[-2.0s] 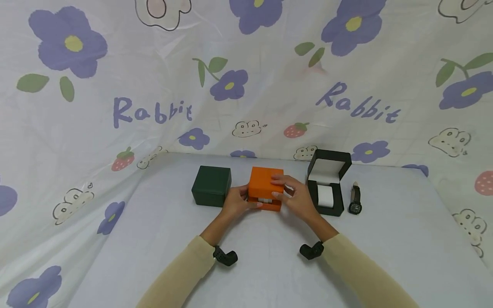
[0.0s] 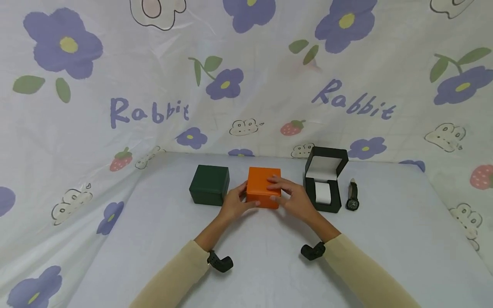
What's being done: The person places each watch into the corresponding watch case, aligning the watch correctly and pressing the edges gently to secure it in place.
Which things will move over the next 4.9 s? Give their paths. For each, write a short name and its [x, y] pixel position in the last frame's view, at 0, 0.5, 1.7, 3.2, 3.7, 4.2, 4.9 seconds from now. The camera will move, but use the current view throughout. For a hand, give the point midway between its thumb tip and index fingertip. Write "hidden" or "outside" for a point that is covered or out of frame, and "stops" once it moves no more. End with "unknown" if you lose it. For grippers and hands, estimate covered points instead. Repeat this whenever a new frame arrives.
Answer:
left hand: [257, 187] [259, 180] [295, 181] [316, 183] [318, 186] [318, 187] [318, 192]
right hand: [270, 188] [279, 184] [335, 179] [350, 194] [348, 196] [346, 193] [348, 191]

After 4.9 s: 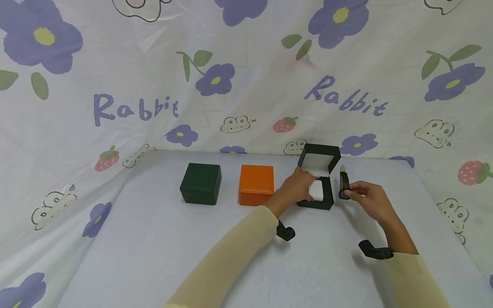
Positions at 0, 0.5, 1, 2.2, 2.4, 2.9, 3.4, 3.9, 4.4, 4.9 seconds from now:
black wristwatch: [344, 189] [346, 185] [345, 184] [340, 183] [336, 183] [317, 184] [300, 187] [291, 186] [286, 182] [284, 180]
white watch cushion: [317, 190] [317, 188] [318, 186] [317, 184] [313, 186] [300, 193] [289, 193] [283, 190] [277, 184] [275, 183]
left hand: [311, 189] [313, 184] [315, 183] [313, 180] [309, 182] [297, 188] [288, 189] [281, 186] [275, 182] [274, 180]
right hand: [340, 188] [342, 184] [341, 182] [337, 178] [334, 177] [315, 177] [299, 180] [292, 180] [289, 181] [287, 179]

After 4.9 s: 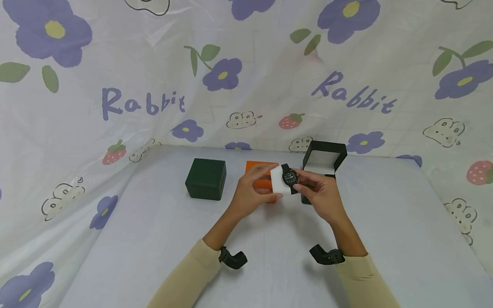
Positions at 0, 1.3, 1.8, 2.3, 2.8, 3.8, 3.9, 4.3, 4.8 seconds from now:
black wristwatch: [290, 177] [286, 175] [284, 172] [283, 170] [281, 169] [288, 183] stops
white watch cushion: [281, 180] [277, 176] [275, 174] [274, 173] [273, 172] [280, 185] stops
left hand: [280, 177] [277, 174] [274, 172] [273, 171] [273, 170] [277, 179] stops

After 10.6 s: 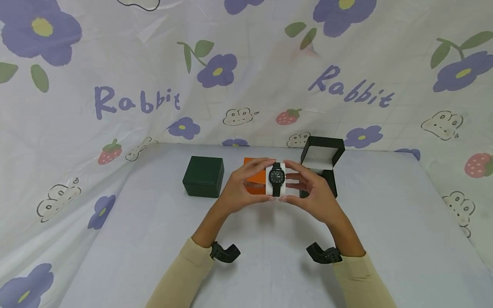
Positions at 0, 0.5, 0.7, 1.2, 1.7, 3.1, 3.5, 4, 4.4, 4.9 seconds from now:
black wristwatch: [277, 177] [278, 179] [279, 179] [278, 178] [279, 177] [280, 176] [281, 176] [292, 172] [300, 171] [307, 172]
white watch cushion: [276, 180] [277, 180] [277, 181] [277, 181] [277, 180] [278, 180] [280, 180] [290, 176] [297, 175] [306, 177]
left hand: [275, 177] [276, 178] [276, 179] [276, 179] [274, 177] [275, 177] [276, 176] [285, 173] [292, 172] [301, 173]
right hand: [283, 178] [284, 180] [284, 180] [284, 179] [284, 179] [285, 179] [286, 177] [295, 175] [302, 174] [310, 175]

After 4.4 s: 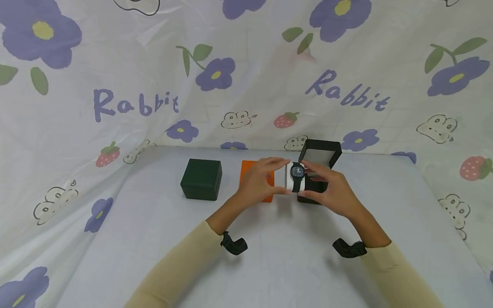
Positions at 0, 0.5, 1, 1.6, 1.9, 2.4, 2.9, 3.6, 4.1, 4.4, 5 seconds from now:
black wristwatch: [297, 174] [305, 175] [311, 175] [316, 176] [317, 177] [318, 178] stops
white watch cushion: [295, 177] [303, 180] [309, 179] [314, 181] [316, 181] stops
left hand: [290, 174] [298, 175] [304, 176] [309, 177] [310, 177] [311, 178] [310, 180] [310, 180] [309, 180] [309, 180] [302, 178]
right hand: [299, 176] [307, 177] [312, 176] [317, 178] [318, 178] [319, 179] [319, 181] [318, 181] [318, 181] [319, 181] [331, 166]

